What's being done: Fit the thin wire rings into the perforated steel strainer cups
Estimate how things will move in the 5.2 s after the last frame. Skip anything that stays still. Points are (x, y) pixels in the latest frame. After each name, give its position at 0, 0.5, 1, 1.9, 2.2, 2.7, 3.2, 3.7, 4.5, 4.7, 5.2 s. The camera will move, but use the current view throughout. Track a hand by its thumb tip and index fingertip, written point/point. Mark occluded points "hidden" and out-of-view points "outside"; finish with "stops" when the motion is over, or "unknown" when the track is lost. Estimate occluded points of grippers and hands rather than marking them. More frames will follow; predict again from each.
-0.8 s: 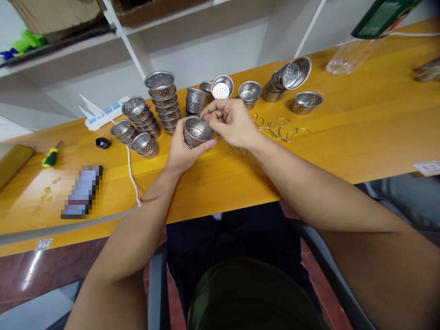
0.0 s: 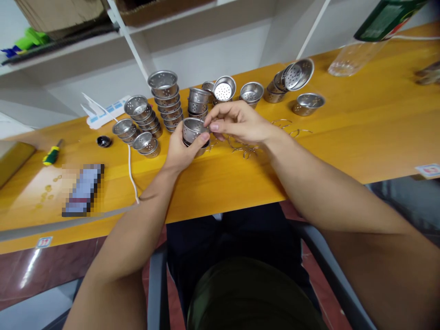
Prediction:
perforated steel strainer cup: (195, 128) (195, 129) (194, 129) (189, 124) (253, 71) (250, 85) stops
thin wire ring: hidden hidden hidden hidden hidden hidden hidden (218, 99) (202, 117) (203, 119) (206, 130)
left hand: (208, 138)/(198, 126) (211, 140)/(200, 124) (210, 140)/(198, 123) (212, 144)/(192, 116) (213, 148)/(186, 112) (206, 138)/(181, 112) (206, 140)/(184, 114) (209, 142)/(187, 118) (211, 143)/(194, 118) (215, 148)/(196, 118) (213, 144)/(200, 124)
right hand: (203, 129)/(207, 127) (199, 126)/(209, 123) (195, 130)/(205, 125) (192, 142)/(189, 129) (237, 86)/(252, 62) (246, 92)/(244, 79) (234, 127)/(230, 126) (214, 107)/(221, 109) (200, 123)/(199, 126) (199, 126)/(196, 121) (202, 137)/(207, 131)

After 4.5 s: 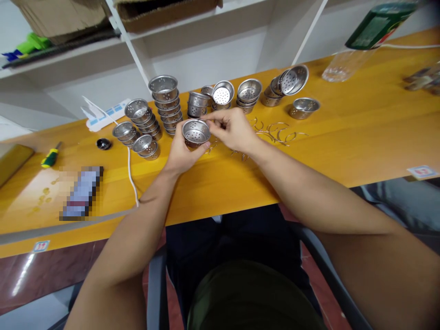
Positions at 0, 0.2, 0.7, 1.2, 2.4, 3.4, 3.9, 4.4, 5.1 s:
perforated steel strainer cup: (196, 133) (198, 133) (196, 137) (195, 135) (252, 74) (251, 83) stops
perforated steel strainer cup: (222, 93) (222, 93) (222, 93) (222, 93) (222, 93) (222, 93) (222, 93) (223, 96) (193, 133)
thin wire ring: (201, 120) (203, 122) (205, 133) (200, 135) hidden hidden hidden hidden hidden
left hand: (210, 146)/(194, 121) (214, 151)/(196, 121) (212, 146)/(200, 127) (213, 145)/(198, 127) (206, 143)/(189, 116) (196, 152)/(203, 145) (201, 152)/(204, 146) (203, 151)/(204, 145) (208, 150)/(192, 116)
right hand: (200, 126)/(198, 129) (199, 129)/(196, 124) (202, 140)/(206, 134) (197, 142)/(204, 135) (246, 93)/(250, 81) (225, 130)/(225, 131) (220, 117)/(218, 99) (221, 109)/(219, 108) (201, 152)/(201, 143)

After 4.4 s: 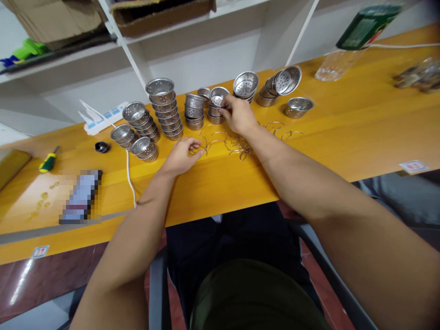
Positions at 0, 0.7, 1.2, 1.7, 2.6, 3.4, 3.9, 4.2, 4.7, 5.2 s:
perforated steel strainer cup: (219, 97) (190, 134) (188, 130) (187, 128) (191, 130) (195, 134) (196, 134) (196, 135) (194, 138) (192, 137)
thin wire ring: hidden hidden hidden hidden (215, 113) (200, 122) (200, 122) (200, 122) (197, 129) (199, 136)
left hand: (202, 152)/(202, 146) (206, 151)/(189, 118) (201, 146)/(186, 121) (200, 142)/(182, 117) (205, 145)/(188, 119) (209, 150)/(194, 124) (209, 149)/(193, 124) (212, 154)/(194, 124) (209, 146)/(195, 130) (207, 149)/(194, 129)
right hand: (218, 110)/(216, 109) (199, 152)/(199, 144) (200, 149)/(189, 120) (212, 125)/(207, 114) (209, 121)/(211, 117) (195, 123)/(197, 124) (193, 124)/(197, 122) (194, 122)/(195, 122) (191, 126)/(197, 129) (198, 148)/(201, 137)

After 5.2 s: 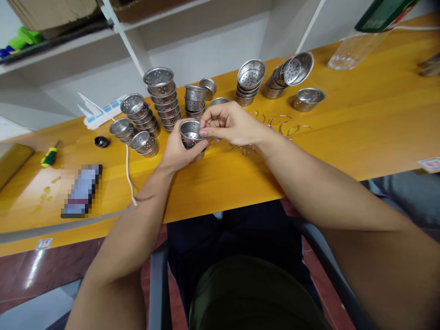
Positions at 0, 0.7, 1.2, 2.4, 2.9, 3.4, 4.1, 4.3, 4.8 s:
perforated steel strainer cup: (192, 131) (188, 124) (247, 62) hidden hidden (317, 86) stops
perforated steel strainer cup: hidden (188, 138) (194, 132) (194, 129) (194, 129) (194, 130) (189, 132) (189, 130) (191, 126)
thin wire ring: hidden hidden hidden hidden hidden hidden (207, 98) (202, 105) (198, 114)
left hand: (208, 144)/(195, 123) (207, 145)/(186, 112) (209, 141)/(185, 113) (207, 138)/(184, 115) (207, 140)/(185, 114) (209, 141)/(189, 116) (209, 143)/(187, 120) (208, 142)/(186, 116) (205, 141)/(185, 114)
right hand: (197, 143)/(202, 132) (193, 142)/(192, 132) (235, 78)/(248, 71) unknown

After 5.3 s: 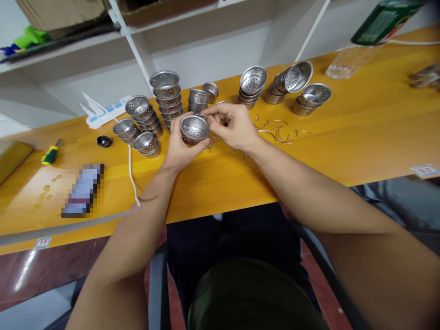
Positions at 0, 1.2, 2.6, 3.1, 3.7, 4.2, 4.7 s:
perforated steel strainer cup: (195, 129) (196, 133) (190, 127) (209, 113) (328, 77) (324, 83) (324, 83)
thin wire ring: (201, 115) (201, 128) hidden hidden hidden hidden hidden
left hand: (213, 142)/(194, 115) (207, 149)/(196, 124) (206, 143)/(186, 117) (210, 146)/(189, 113) (205, 142)/(198, 124) (206, 149)/(201, 131) (201, 152)/(209, 149)
right hand: (197, 122)/(199, 118) (197, 132)/(201, 130) (196, 145)/(190, 129) (198, 132)/(199, 93) (304, 92)/(328, 76) (313, 88)/(348, 54) (225, 126)/(218, 111)

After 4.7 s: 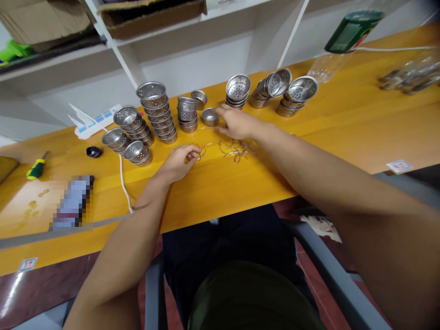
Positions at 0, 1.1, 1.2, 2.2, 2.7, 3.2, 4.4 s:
perforated steel strainer cup: (210, 116) (188, 139) (189, 141) (183, 138) (183, 140) (182, 137) (191, 141)
thin wire ring: hidden hidden hidden hidden hidden (211, 130) (193, 128)
left hand: (193, 159)/(201, 155) (201, 151)/(182, 126) (203, 152)/(184, 126) (199, 148)/(178, 125) (200, 149)/(181, 129) (198, 149)/(176, 124) (206, 158)/(188, 128)
right hand: (216, 132)/(208, 118) (211, 149)/(210, 146) (211, 151)/(210, 148) (213, 142)/(207, 142) (216, 152)/(215, 153) (214, 138)/(209, 137) (189, 130)/(186, 129)

